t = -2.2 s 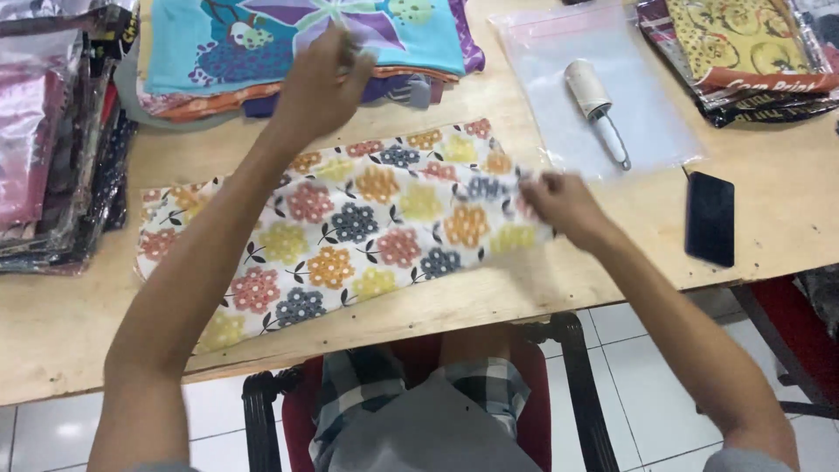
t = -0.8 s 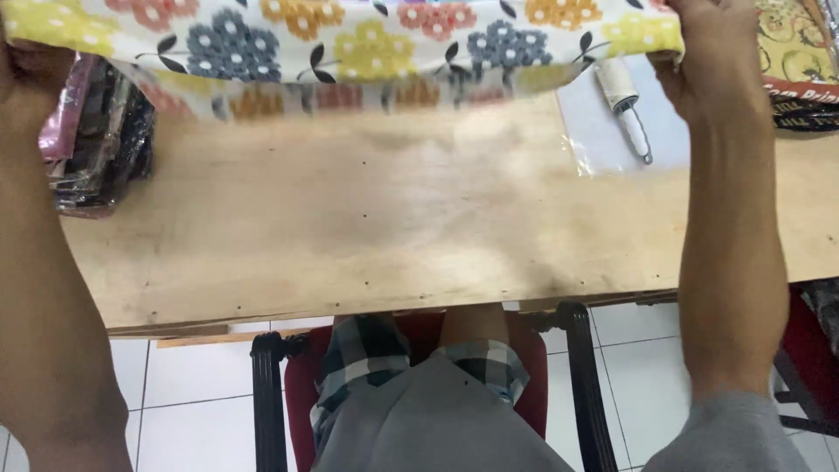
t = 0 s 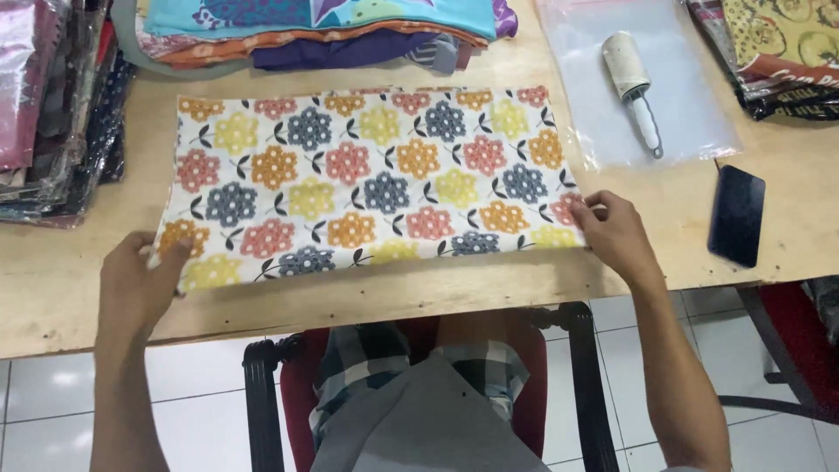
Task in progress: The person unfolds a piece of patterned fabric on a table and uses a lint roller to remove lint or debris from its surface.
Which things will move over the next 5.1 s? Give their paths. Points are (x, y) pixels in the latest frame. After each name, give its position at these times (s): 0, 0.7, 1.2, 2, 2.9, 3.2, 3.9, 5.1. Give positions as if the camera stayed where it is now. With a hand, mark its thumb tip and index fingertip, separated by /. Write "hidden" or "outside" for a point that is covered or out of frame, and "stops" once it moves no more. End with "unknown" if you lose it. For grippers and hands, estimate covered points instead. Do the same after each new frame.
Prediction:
white floral patterned fabric: (371, 184) (373, 197) (381, 202) (383, 200) (378, 196) (379, 202) stops
left hand: (187, 239)/(174, 246) (270, 136)/(256, 109) (263, 129)/(261, 118) (237, 117)/(232, 113) (232, 114)/(223, 115) (229, 122)/(218, 118) (278, 153)/(232, 129) (247, 244)/(216, 214)
right hand: (570, 202)/(575, 213) (483, 134)/(495, 105) (523, 110)/(527, 104) (530, 106)/(532, 105) (531, 92)/(541, 93) (529, 97)/(538, 99) (488, 130)/(508, 101) (532, 198)/(556, 170)

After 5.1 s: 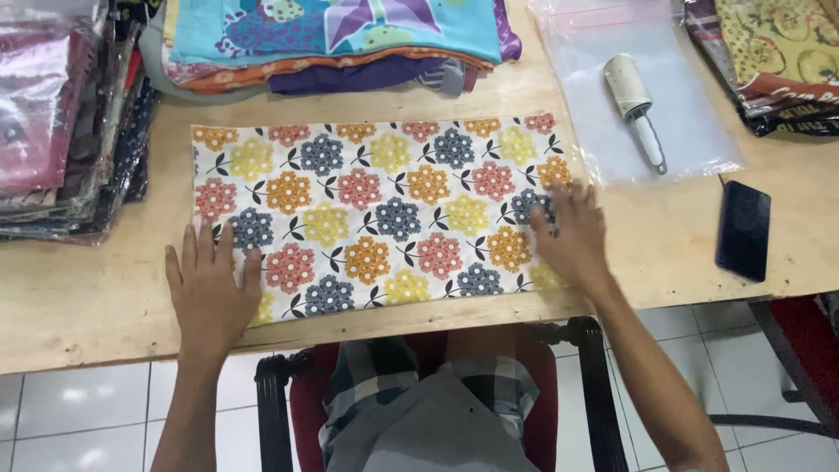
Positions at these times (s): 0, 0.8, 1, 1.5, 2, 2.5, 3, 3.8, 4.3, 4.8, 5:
lint roller: (636, 111) (629, 104) (543, 160) (451, 270) (384, 300) (419, 299) (546, 274) (454, 302) (595, 269) (477, 232) (425, 226)
left hand: (258, 254)/(230, 225) (216, 299)/(184, 293) (195, 301)/(178, 291) (203, 319)/(185, 300) (323, 277)/(318, 242) (346, 293)/(327, 229) (345, 292)/(326, 228) (359, 267)/(332, 207) (365, 274)/(334, 213) (366, 203)/(353, 174) (367, 179)/(351, 145)
right hand: (534, 209)/(558, 182) (619, 128)/(630, 127) (538, 196)/(543, 189) (455, 305)/(462, 287) (387, 345)/(397, 332) (422, 337)/(433, 341) (542, 304)/(554, 315) (463, 333)/(472, 338) (589, 299)/(597, 313) (480, 273)/(490, 269) (437, 258)/(448, 253)

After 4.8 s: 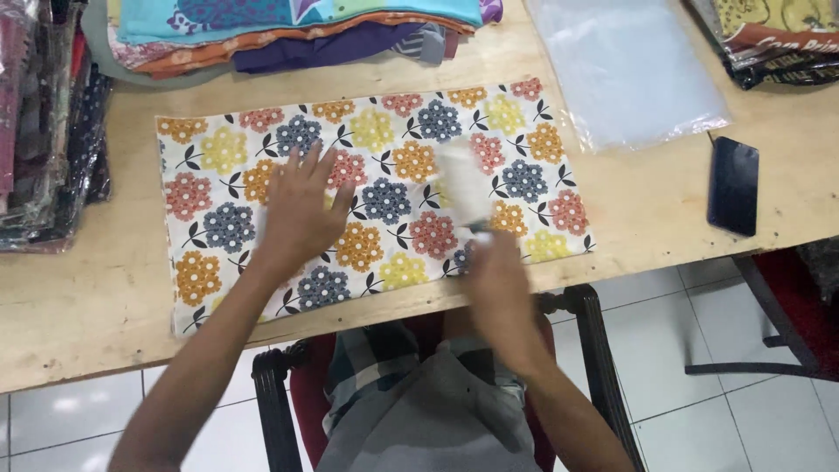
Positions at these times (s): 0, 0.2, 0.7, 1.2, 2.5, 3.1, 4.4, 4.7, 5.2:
lint roller: (472, 207) (416, 205) (535, 162) (448, 153) (388, 163) (552, 109) (544, 142) (411, 221) (546, 172)
left hand: (353, 184)/(336, 154) (351, 158)/(330, 123) (352, 155)/(328, 118) (332, 142)/(311, 108) (312, 146)/(280, 111) (312, 143)/(280, 109) (358, 179)/(333, 134) (366, 182)/(334, 135) (364, 185)/(331, 133)
right hand: (477, 249)/(486, 245) (431, 237)/(442, 231) (537, 191)/(550, 196) (451, 200)/(460, 199) (393, 189)/(417, 201) (544, 127)/(561, 150) (532, 170)/(544, 197) (419, 244)/(442, 257) (537, 193)/(551, 212)

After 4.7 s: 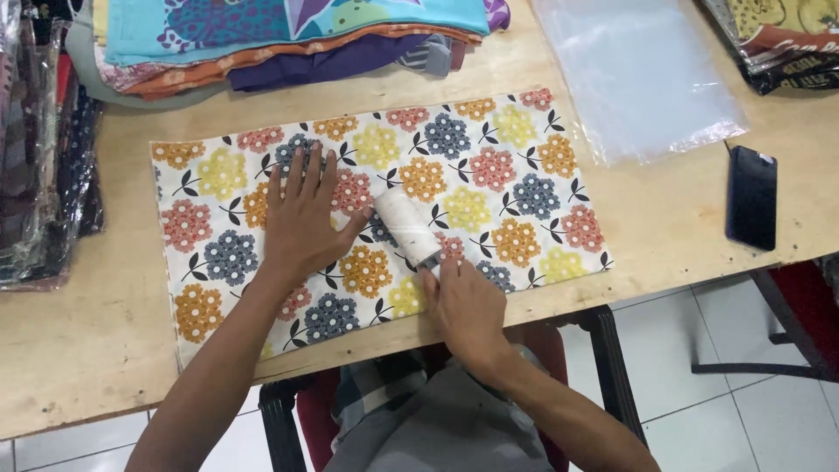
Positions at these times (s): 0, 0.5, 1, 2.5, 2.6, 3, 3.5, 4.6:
lint roller: (418, 246) (558, 192) (442, 232) (538, 171) (550, 172) (442, 265) (486, 251) (469, 272)
left hand: (371, 209)/(335, 158) (369, 212)/(333, 158) (364, 399)/(375, 375) unknown
right hand: (427, 271)/(450, 282) (549, 215)/(563, 232) (447, 255)/(470, 276) (535, 196)/(543, 215) (547, 197)/(551, 218) (450, 294)/(466, 312) (485, 283)/(504, 299) (477, 303)/(497, 319)

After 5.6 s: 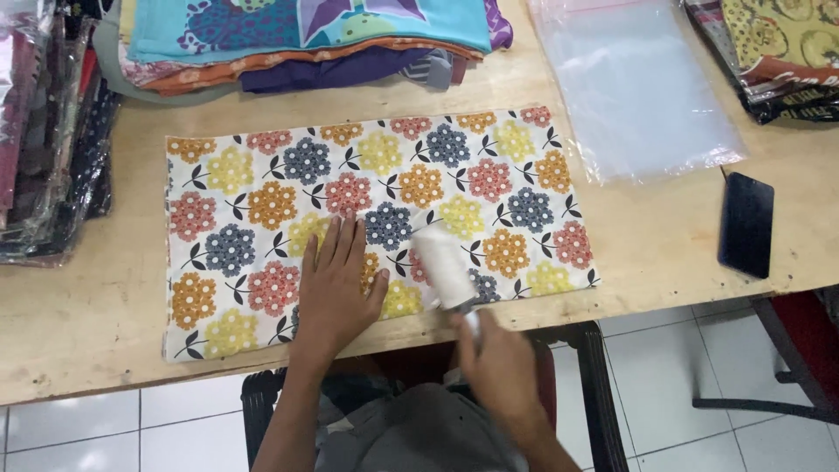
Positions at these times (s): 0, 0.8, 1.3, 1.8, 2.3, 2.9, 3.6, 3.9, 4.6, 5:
lint roller: (454, 290) (581, 258) (426, 296) (546, 264) (546, 265) (543, 262) (435, 240) (430, 228) (545, 187) (422, 197)
left hand: (386, 270)/(362, 219) (396, 274)/(363, 223) (388, 260)/(366, 214) (397, 262)/(365, 212) (398, 261)/(369, 216) (398, 259)/(367, 216) (377, 219)/(364, 187) (375, 185)/(352, 149) (366, 176)/(347, 146) (342, 173)/(320, 138)
right hand: (461, 317)/(472, 332) (576, 278)/(580, 302) (440, 329)/(456, 336) (544, 295)/(557, 313) (542, 303)/(555, 311) (540, 293)/(552, 318) (439, 270)/(457, 278) (427, 254)/(452, 265) (532, 219)/(545, 241) (424, 227)/(446, 245)

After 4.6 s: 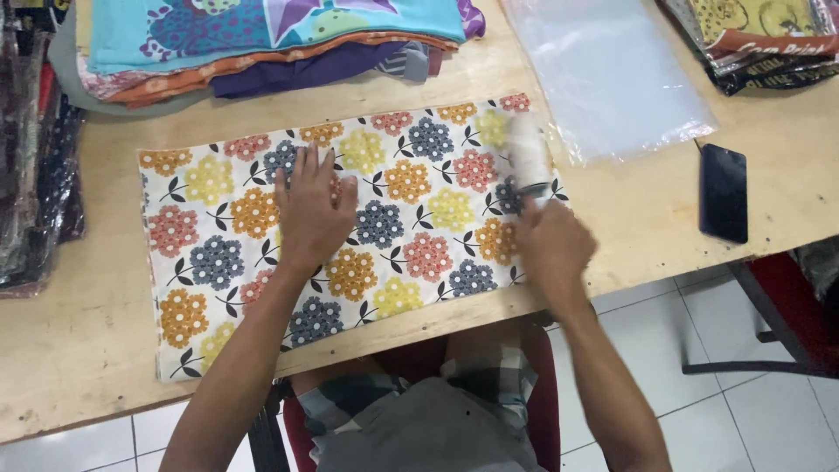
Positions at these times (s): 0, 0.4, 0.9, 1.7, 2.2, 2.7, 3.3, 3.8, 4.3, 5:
lint roller: (531, 174) (411, 194) (562, 136) (445, 145) (536, 119) (430, 166) (536, 122) (439, 187) (548, 137) (413, 176)
left hand: (353, 177)/(331, 149) (328, 176)/(301, 143) (327, 177)/(300, 142) (318, 180)/(299, 141) (314, 177)/(298, 140) (305, 171)/(273, 138) (300, 168)/(280, 130) unknown
right hand: (521, 207)/(535, 227) (415, 224)/(439, 240) (554, 158)/(572, 181) (443, 170)/(459, 191) (532, 140)/(545, 162) (431, 191)/(453, 212) (535, 145)/(545, 168) (446, 208)/(467, 226) (546, 163)/(558, 182) (414, 204)/(439, 219)

